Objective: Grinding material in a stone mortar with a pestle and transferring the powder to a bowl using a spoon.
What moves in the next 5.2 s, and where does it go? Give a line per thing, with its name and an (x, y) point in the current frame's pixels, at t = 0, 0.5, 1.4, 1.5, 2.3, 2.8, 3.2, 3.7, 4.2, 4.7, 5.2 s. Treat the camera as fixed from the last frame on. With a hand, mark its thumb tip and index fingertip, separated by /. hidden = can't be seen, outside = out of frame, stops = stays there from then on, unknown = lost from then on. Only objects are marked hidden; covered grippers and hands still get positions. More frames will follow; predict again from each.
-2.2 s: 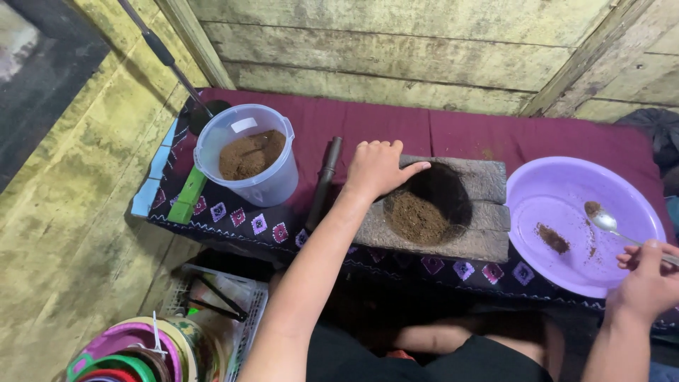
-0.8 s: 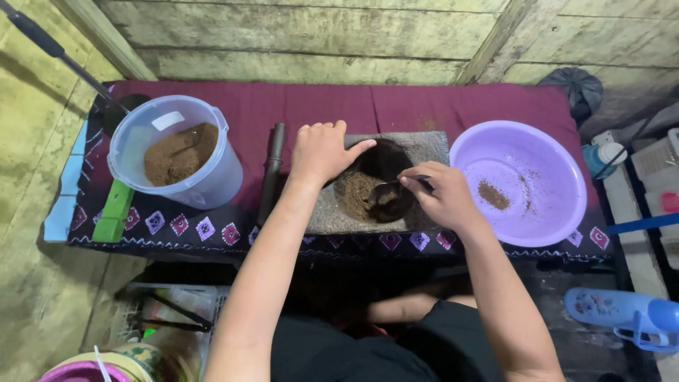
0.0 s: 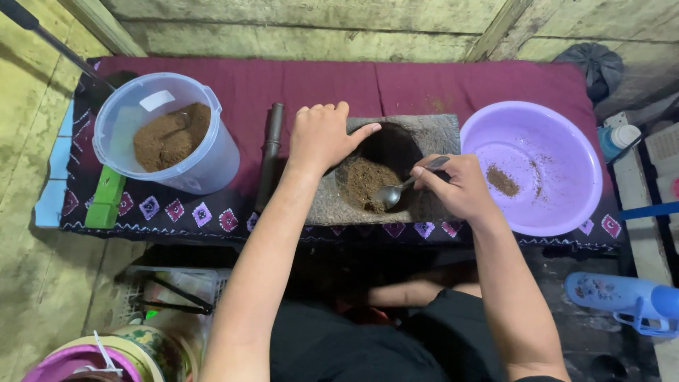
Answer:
metal spoon: (407, 184) (414, 173) (427, 168) (433, 162) (557, 170) (540, 137) (396, 150) (372, 158) (382, 168) (391, 176) (393, 174)
right hand: (413, 168)/(413, 180) (426, 156)/(423, 162) (444, 147)/(440, 150) (453, 143)/(446, 147) (575, 176)/(570, 174) (555, 163)/(551, 147) (404, 148)/(402, 143) (387, 154)/(381, 152) (391, 159)/(387, 161) (392, 159)/(392, 165) (394, 154)/(398, 161)

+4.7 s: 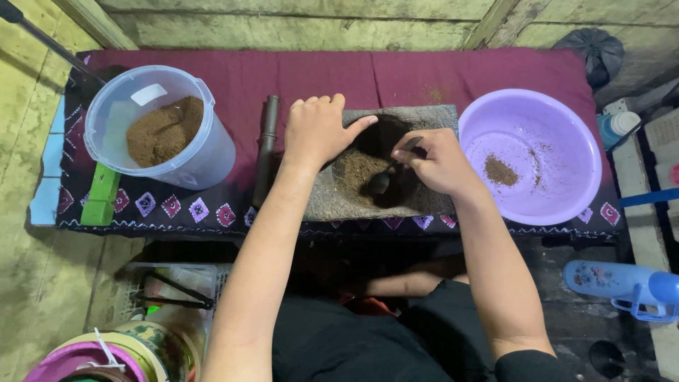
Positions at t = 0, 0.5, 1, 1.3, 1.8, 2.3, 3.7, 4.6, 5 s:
metal spoon: (392, 168) (394, 166) (402, 151) (419, 142) (560, 159) (555, 142) (395, 156) (384, 158) (393, 171)
right hand: (393, 151)/(393, 156) (395, 146)/(398, 153) (412, 125)/(412, 135) (440, 115)/(435, 124) (591, 147)/(585, 154) (575, 160)/(571, 154) (401, 157)/(398, 152) (393, 179)/(386, 165) (405, 184)/(398, 179)

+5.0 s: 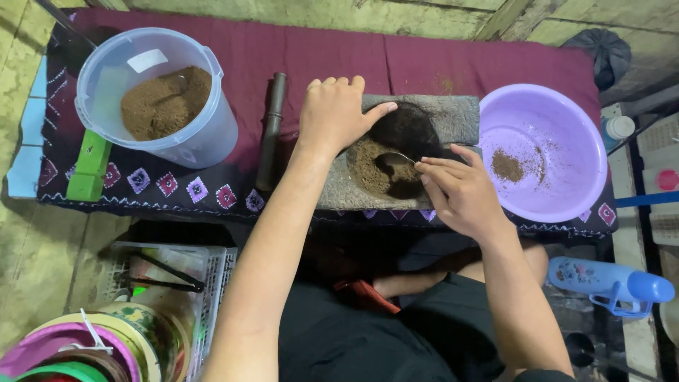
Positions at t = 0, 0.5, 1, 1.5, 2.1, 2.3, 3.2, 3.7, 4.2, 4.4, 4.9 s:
metal spoon: (411, 161) (407, 160) (408, 164) (414, 174) (418, 172) (412, 181) (459, 153) (563, 161) (580, 136) (550, 141) (551, 213)
right hand: (422, 175)/(416, 171) (418, 175)/(412, 169) (420, 174)/(413, 167) (426, 179)/(420, 179) (431, 180)/(427, 185) (427, 186)/(422, 195) (481, 142)/(470, 147) (571, 161)/(573, 159) (559, 167)/(563, 149) (512, 179)/(490, 164) (486, 207)/(467, 177)

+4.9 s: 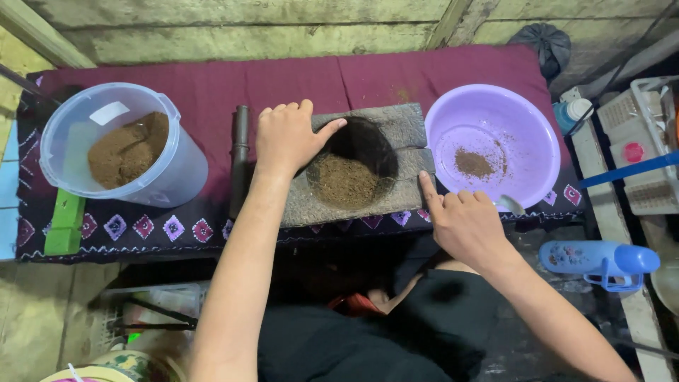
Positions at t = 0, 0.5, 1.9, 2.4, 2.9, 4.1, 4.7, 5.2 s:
metal spoon: (502, 202) (424, 155) (357, 138) (350, 148) (345, 170) (368, 150) stops
right hand: (444, 204)/(421, 178) (369, 180)/(340, 146) (361, 133)/(358, 130) (349, 150)/(342, 147) (345, 179)/(338, 176) (369, 146)/(361, 145) (390, 148)/(368, 145) (392, 151)/(371, 149)

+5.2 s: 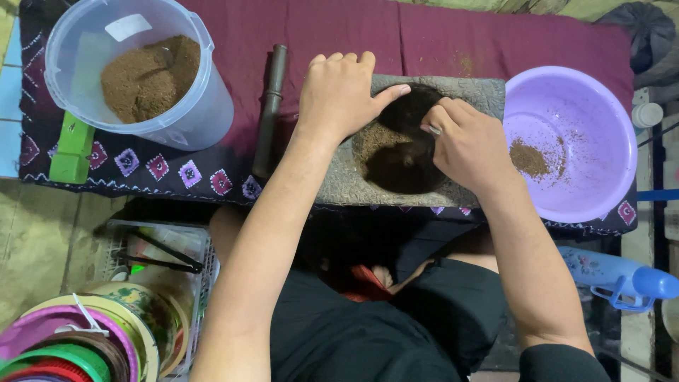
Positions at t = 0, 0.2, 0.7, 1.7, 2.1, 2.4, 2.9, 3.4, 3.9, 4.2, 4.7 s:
metal spoon: (426, 129) (426, 133) (431, 130) (426, 121) (420, 121) (416, 123) (417, 144) (414, 152) (413, 150) (414, 149) (426, 164)
right hand: (457, 133)/(435, 128) (448, 128)/(436, 132) (441, 124)/(439, 132) (430, 110)/(427, 108) (420, 124)/(418, 116) (417, 131)/(415, 124) (433, 139)/(420, 144) (406, 156)/(428, 165) (413, 143)/(423, 147) (411, 146)/(416, 138) (418, 171)/(405, 165)

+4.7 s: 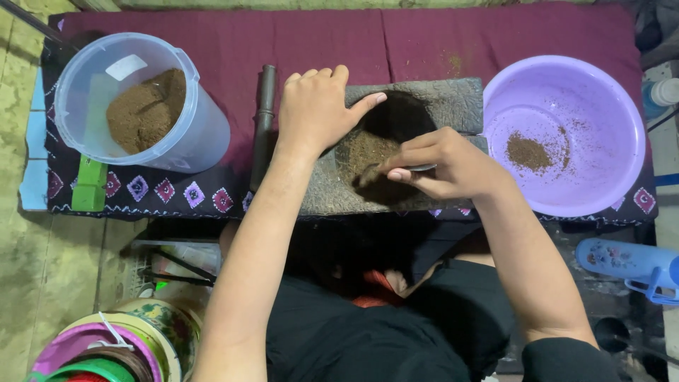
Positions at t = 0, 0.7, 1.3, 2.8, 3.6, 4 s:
metal spoon: (401, 170) (411, 162) (398, 126) (407, 149) (416, 132) (534, 112)
right hand: (392, 178)/(382, 173) (404, 159)/(399, 172) (401, 129)/(399, 125) (401, 132)/(405, 144) (429, 99)/(428, 121) (575, 88)/(562, 103)

